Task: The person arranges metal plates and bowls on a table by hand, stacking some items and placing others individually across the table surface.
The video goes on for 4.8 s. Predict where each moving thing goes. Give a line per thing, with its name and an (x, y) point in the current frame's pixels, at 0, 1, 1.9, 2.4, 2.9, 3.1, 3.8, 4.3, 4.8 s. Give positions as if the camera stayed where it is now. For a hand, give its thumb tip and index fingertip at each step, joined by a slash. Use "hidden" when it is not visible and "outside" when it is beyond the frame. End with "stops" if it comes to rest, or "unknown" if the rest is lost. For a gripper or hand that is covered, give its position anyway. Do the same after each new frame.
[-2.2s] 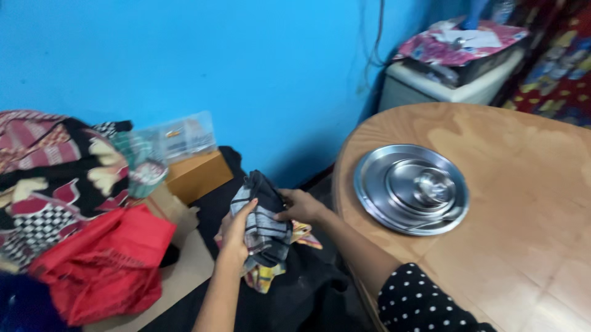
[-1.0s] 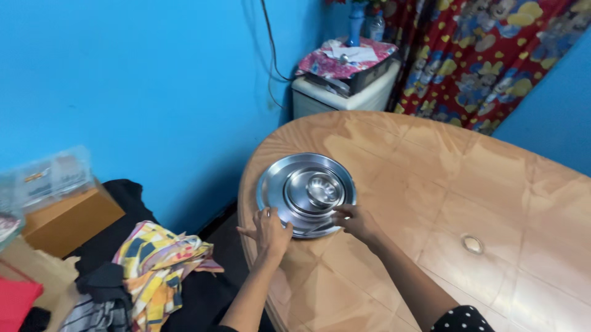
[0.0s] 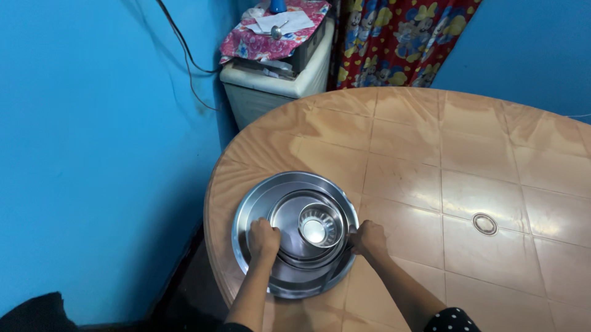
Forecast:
large deep steel plate: (294, 234) (294, 234) (294, 234) (294, 234) (294, 234) (294, 234) (301, 231) (330, 224) (389, 186)
small flat steel plate: (303, 227) (352, 247) (486, 304) (507, 300) stops
fluted steel bowl: (319, 225) (379, 248) (525, 309) (551, 315) stops
long steel serving spoon: (345, 249) (455, 264) (560, 327) outside outside outside outside outside hidden
left hand: (273, 226)/(267, 225) (311, 239)/(306, 220) (434, 286)/(423, 266) (423, 273)/(412, 251) (304, 248)/(294, 222) (269, 245)/(262, 220) (251, 243)/(240, 219) (260, 223)/(256, 202) (317, 184)/(308, 162)
right hand: (349, 230)/(358, 242) (415, 221)/(410, 220) (516, 300)/(504, 291) (491, 264)/(484, 258) (376, 241)/(374, 234) (355, 232)/(356, 226) (357, 238)/(364, 226) (382, 229)/(386, 221) (436, 192)/(434, 182)

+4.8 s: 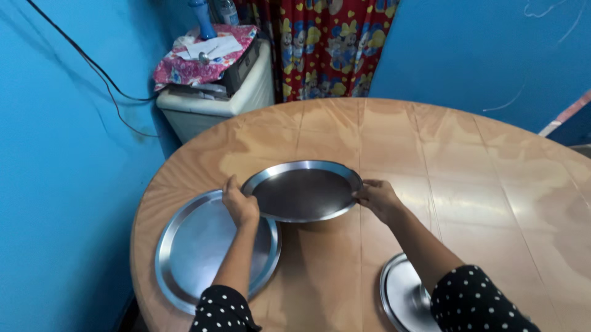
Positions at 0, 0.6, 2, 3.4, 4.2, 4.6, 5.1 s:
large deep steel plate: (302, 191) (306, 150) (305, 141) stops
large steel plate: (208, 249) (208, 249) (208, 249) (228, 247) (253, 218) (339, 197) (449, 174)
left hand: (245, 197)/(234, 177) (260, 167)/(251, 157) (216, 252)/(209, 228) (186, 261)/(180, 247) (197, 232)/(184, 215) (284, 200)/(273, 182) (389, 174)/(377, 156)
right hand: (356, 192)/(358, 183) (347, 152)/(347, 155) (266, 236)/(268, 215) (269, 239)/(277, 227) (312, 217)/(314, 204) (391, 206)/(401, 193) (499, 193)/(500, 182)

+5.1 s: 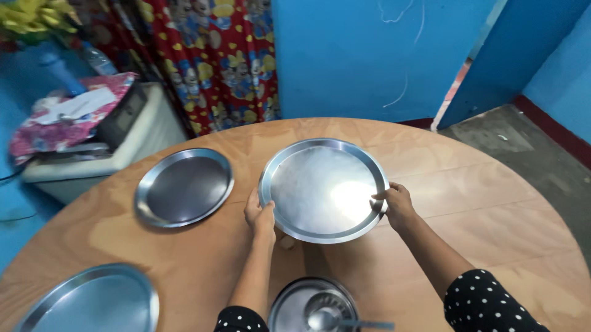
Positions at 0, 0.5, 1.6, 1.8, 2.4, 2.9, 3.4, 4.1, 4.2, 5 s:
large steel plate: (324, 190) (338, 174) (333, 163) stops
large steel plate: (88, 309) (88, 309) (88, 309) (88, 309) (88, 309) outside (158, 327) (235, 243) (263, 236) (444, 251)
left hand: (272, 203)/(259, 187) (295, 186)/(287, 169) (296, 209)/(288, 191) (240, 243)/(228, 225) outside outside outside (173, 258)/(168, 250) (201, 249)/(195, 241) (393, 244)/(388, 237)
right hand: (376, 196)/(379, 184) (387, 184)/(385, 171) (340, 213)/(339, 192) (289, 228)/(291, 204) (182, 307)/(189, 273) (183, 318)/(197, 310) (231, 300)/(237, 298) (305, 236)/(306, 225) (332, 230)/(332, 220) (501, 274)/(499, 262)

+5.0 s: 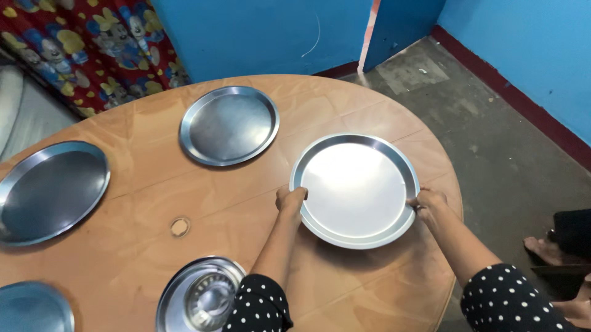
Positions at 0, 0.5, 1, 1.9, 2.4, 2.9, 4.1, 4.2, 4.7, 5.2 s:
large steel plate: (355, 191) (358, 193) (371, 186) stops
small flat steel plate: (199, 300) (199, 300) (199, 300) (199, 300) (199, 300) (199, 300) (199, 300) (199, 300) (206, 312) (212, 312)
fluted steel bowl: (212, 301) (212, 301) (212, 301) (213, 278) (245, 216) (246, 225) stops
small plain steel bowl: hidden hidden hidden (236, 293) (230, 294) (232, 290) (181, 238) (179, 240) (164, 248) (164, 248)
long steel serving spoon: (220, 299) (220, 299) (220, 299) (235, 284) (260, 226) (238, 228) (250, 231) (252, 234) (244, 264) (252, 289)
left hand: (304, 196)/(302, 190) (310, 199)/(304, 201) (234, 214)/(237, 203) (200, 262)/(203, 255) (217, 273)/(213, 270) (223, 274)/(222, 268) (172, 245)/(172, 244) (176, 244)/(172, 251) (191, 274)/(191, 270) (181, 291)/(188, 284)
right hand: (409, 198)/(408, 188) (412, 204)/(416, 195) (311, 198)/(305, 192) (256, 246)/(254, 246) (282, 209)/(285, 205) (263, 215)/(258, 210) (279, 224)/(280, 220) (280, 222)/(280, 220) (273, 249)/(271, 244) (256, 266)/(255, 262)

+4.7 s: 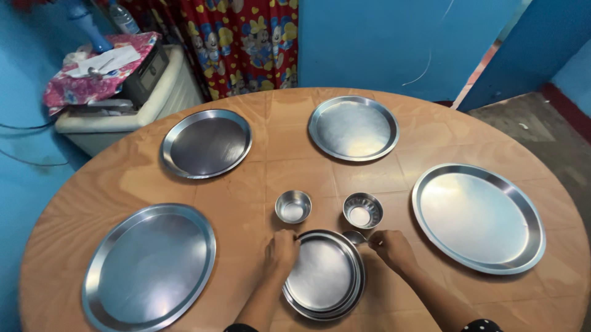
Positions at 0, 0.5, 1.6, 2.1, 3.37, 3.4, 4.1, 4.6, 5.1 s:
small flat steel plate: (320, 272) (321, 274) (202, 266) (179, 265) (172, 263) stops
small rimmed steel plate: hidden hidden (328, 275) (328, 275) (321, 274) (322, 273) (320, 278) (321, 268) (284, 231)
long steel serving spoon: (368, 242) (373, 262) stops
left hand: (297, 242)/(296, 239) (283, 253)/(287, 250) (168, 271)/(174, 262) (152, 277)/(156, 270) (291, 269)/(294, 256) (293, 270)/(296, 257) (286, 280)/(285, 266) (286, 262)/(278, 248) (253, 236)/(254, 229)
right hand: (372, 244)/(369, 240) (352, 255)/(351, 251) (231, 277)/(223, 241) (209, 271)/(215, 237) (350, 264)/(350, 247) (351, 264)/(350, 246) (352, 262)/(353, 245) (347, 242)/(349, 240) (323, 211)/(323, 210)

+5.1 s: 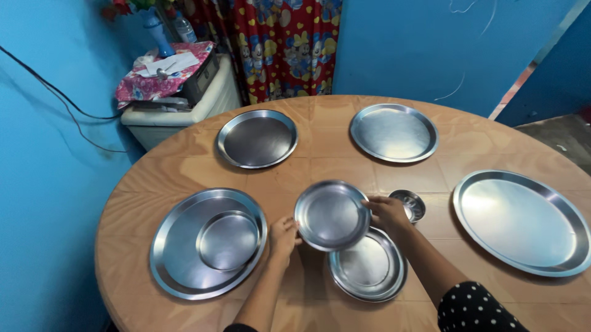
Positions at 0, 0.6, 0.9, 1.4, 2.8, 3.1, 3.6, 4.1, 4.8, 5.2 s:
small rimmed steel plate: (331, 216) (275, 156) (266, 156) (262, 143) stops
small rimmed steel plate: (368, 266) (368, 266) (368, 266) (368, 266) (367, 259) (361, 253) (353, 241) (371, 207) (391, 174) (383, 157)
left hand: (297, 222)/(297, 217) (253, 170)/(252, 168) (246, 169)/(245, 173) (245, 164)/(241, 163) (340, 245)/(346, 237) (338, 243)/(340, 234) (328, 240)/(322, 232) (355, 229)/(352, 223) (377, 182)/(373, 179) (368, 161)/(362, 157)
right hand: (367, 201)/(365, 202) (299, 152)/(300, 149) (281, 152)/(290, 147) (284, 149)/(292, 149) (386, 250)/(389, 237) (384, 256)/(393, 243) (386, 231)/(387, 230) (423, 205)/(420, 206) (448, 161)/(438, 157) (427, 146)/(420, 143)

